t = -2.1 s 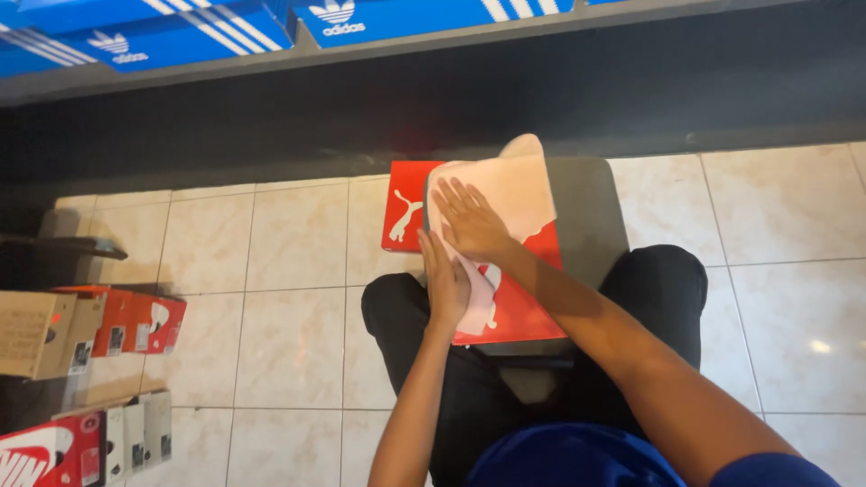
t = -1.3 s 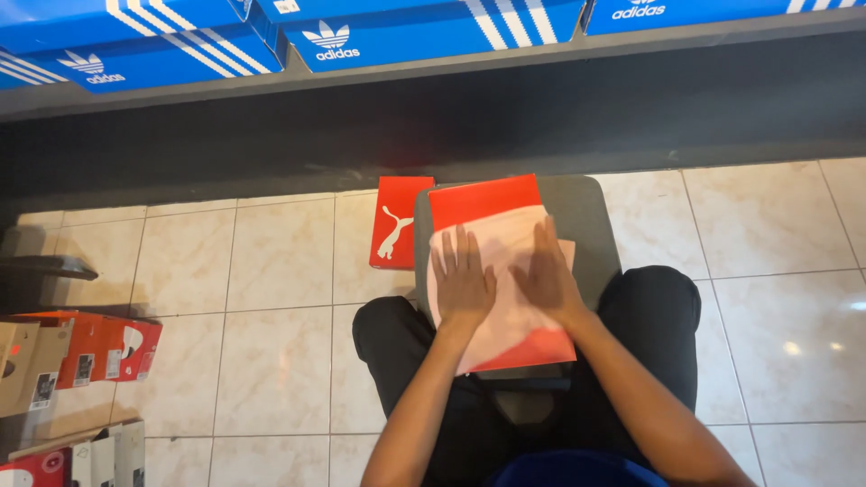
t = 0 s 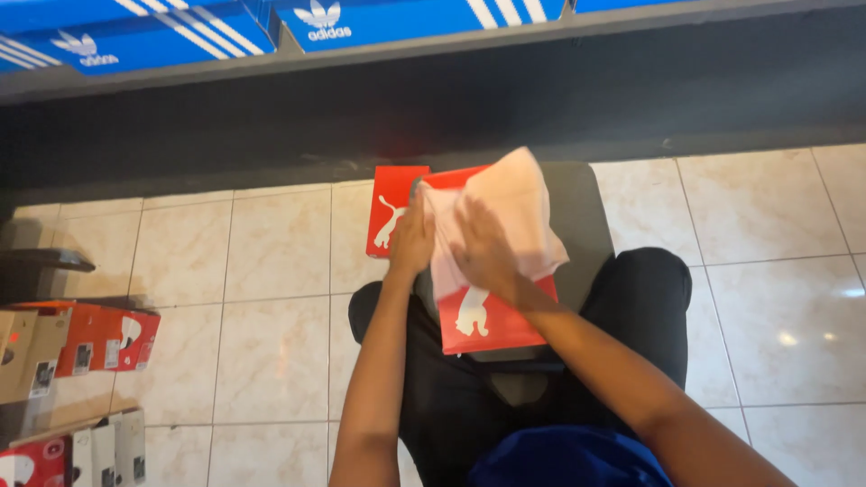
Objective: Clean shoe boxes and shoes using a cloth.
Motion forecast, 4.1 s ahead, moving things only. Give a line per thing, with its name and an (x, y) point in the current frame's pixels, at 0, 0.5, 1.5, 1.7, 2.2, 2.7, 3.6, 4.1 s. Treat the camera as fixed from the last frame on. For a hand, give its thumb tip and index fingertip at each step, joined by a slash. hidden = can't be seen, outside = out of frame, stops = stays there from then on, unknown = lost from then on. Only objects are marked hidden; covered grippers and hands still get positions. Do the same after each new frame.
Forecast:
pink cleaning cloth: (498, 225) (493, 250) (491, 263) (506, 311) (496, 269) (506, 222) (497, 219) (497, 225)
red Puma shoe box: (490, 264) (495, 263) (494, 270) (501, 259) (491, 255) (500, 226) (499, 226) (500, 236)
left hand: (431, 221)/(420, 189) (453, 240)/(432, 218) (444, 258)/(428, 244) (459, 292)/(442, 272) (471, 186)/(455, 158) (439, 253)/(410, 250) (440, 223)/(408, 195) (418, 210)/(401, 185)
right hand: (459, 246)/(461, 209) (523, 283)/(531, 261) (521, 250)/(533, 244) (536, 316)/(543, 305) (512, 318)/(507, 312) (564, 184)/(585, 182) (545, 187)/(563, 182) (556, 195)/(580, 190)

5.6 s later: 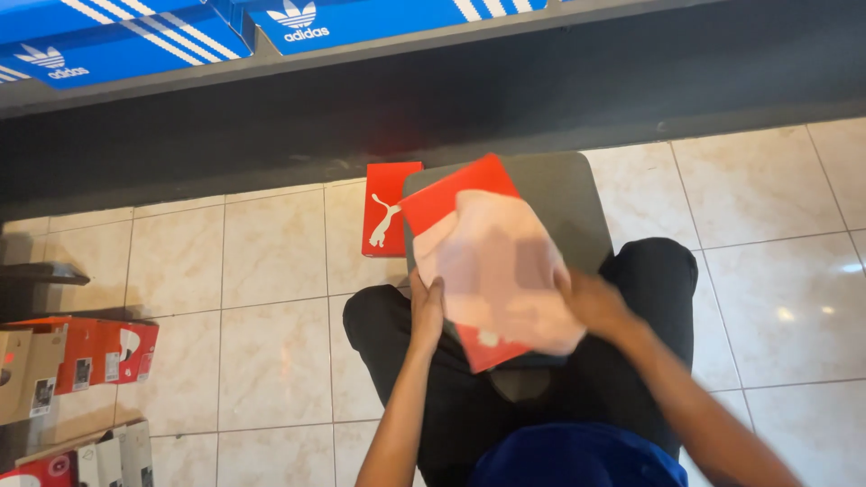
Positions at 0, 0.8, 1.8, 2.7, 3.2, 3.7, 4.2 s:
pink cleaning cloth: (497, 271) (469, 221) (517, 399) (472, 270) (593, 242) (426, 350) (384, 216)
red Puma shoe box: (484, 262) (509, 273) (512, 258) (511, 257) (510, 258) (456, 269) (459, 270)
left hand: (442, 278)/(427, 262) (445, 275)/(433, 254) (474, 259)/(449, 232) (420, 269)/(424, 245) (469, 303)/(452, 272) (364, 325)/(344, 293) (361, 344)/(358, 317)
right hand: (554, 267)/(562, 282) (455, 173)/(487, 178) (546, 384)/(531, 366) (471, 255)/(454, 224) (579, 265)/(575, 278) (410, 382)/(413, 361) (398, 206)/(391, 206)

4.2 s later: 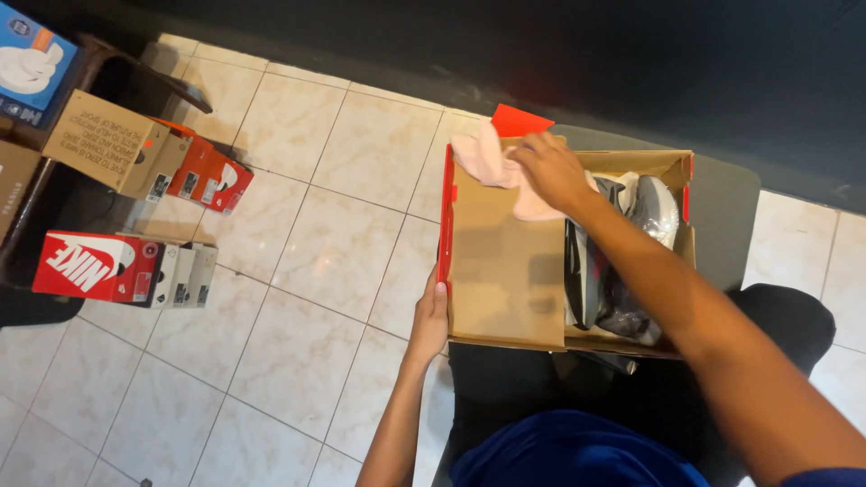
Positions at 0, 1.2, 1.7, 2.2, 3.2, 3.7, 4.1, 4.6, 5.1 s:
pink cleaning cloth: (501, 169) (488, 178) (457, 292) (528, 190) (500, 178) (466, 298) (489, 179) (511, 324) (485, 175)
left hand: (440, 279)/(444, 254) (440, 279)/(446, 258) (424, 275)/(442, 267) (434, 283)/(443, 263) (429, 275)/(445, 262) (426, 278)/(439, 261) (431, 272)/(446, 261) stops
right hand: (519, 165)/(512, 162) (506, 176)/(503, 157) (467, 315)/(462, 313) (566, 200)/(557, 193) (518, 195)/(516, 175) (487, 331)/(463, 313) (495, 199)/(485, 162) (536, 351)/(511, 337) (495, 196)/(483, 162)

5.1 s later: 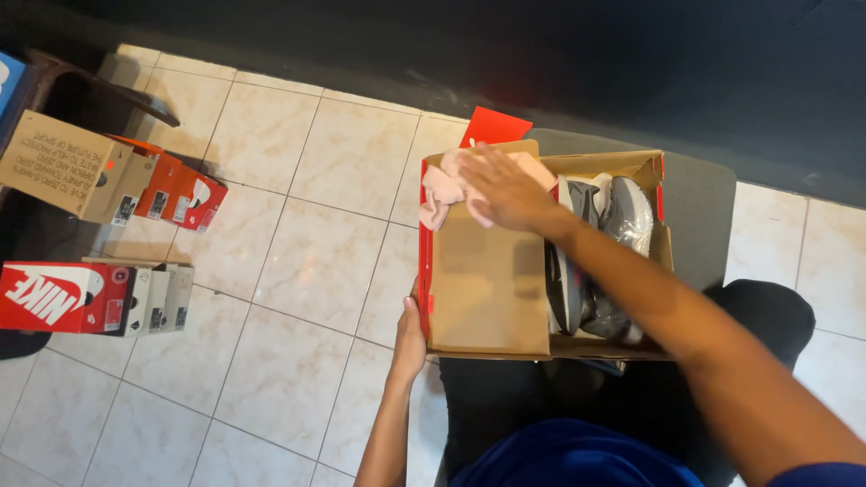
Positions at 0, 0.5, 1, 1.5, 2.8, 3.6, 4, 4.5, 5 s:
pink cleaning cloth: (463, 183) (502, 331) (458, 217) (514, 300) (648, 222) (645, 247) (657, 340) (657, 340) (628, 315)
red Puma shoe box: (544, 253) (546, 253) (543, 254) (540, 255) (549, 256) (556, 255) (548, 262) (549, 270) (553, 269)
plastic-wrapped grey sneaker: (622, 248) (622, 248) (622, 248) (622, 248) (622, 248) (628, 286) (709, 253) (724, 211) (689, 232)
left hand: (409, 279)/(429, 271) (408, 288)/(420, 260) (412, 288)/(425, 266) (409, 290)/(421, 263) (427, 285)/(423, 250) (448, 307)/(433, 261) (454, 315)/(437, 264) (452, 316)/(433, 264) (469, 325)/(449, 265)
right hand: (474, 203)/(460, 170) (520, 355)/(503, 340) (458, 202)/(449, 205) (513, 356)/(494, 324) (621, 219)/(623, 202) (609, 218)/(613, 183) (735, 237)/(765, 174) (704, 255)/(772, 255) (581, 336)/(589, 301)

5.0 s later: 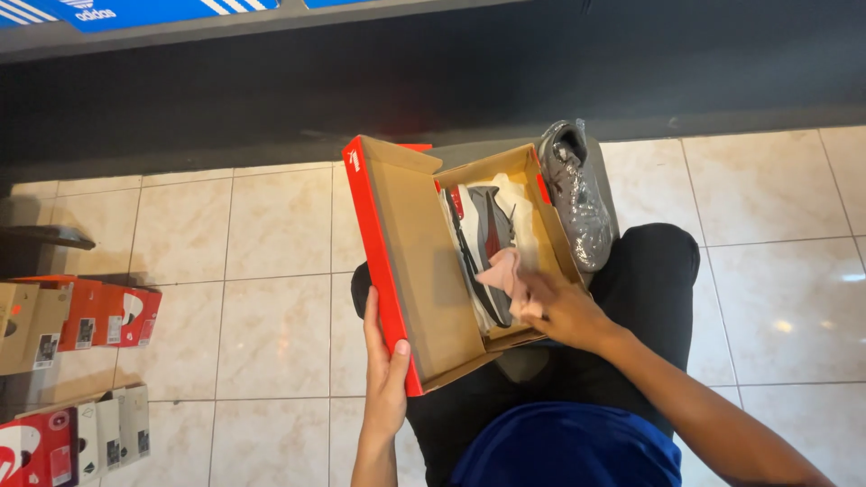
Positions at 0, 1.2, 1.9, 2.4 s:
pink cleaning cloth: (511, 281) (524, 254) (552, 177) (571, 279)
red Puma shoe box: (463, 264) (489, 234) (460, 237) (463, 218)
left hand: (401, 339)/(372, 291) (484, 348)/(511, 338) (440, 301)/(394, 294) (393, 218)/(374, 192)
right hand: (525, 316)/(521, 282) (504, 257)/(488, 267) (493, 169)/(500, 151) (574, 238)/(584, 232)

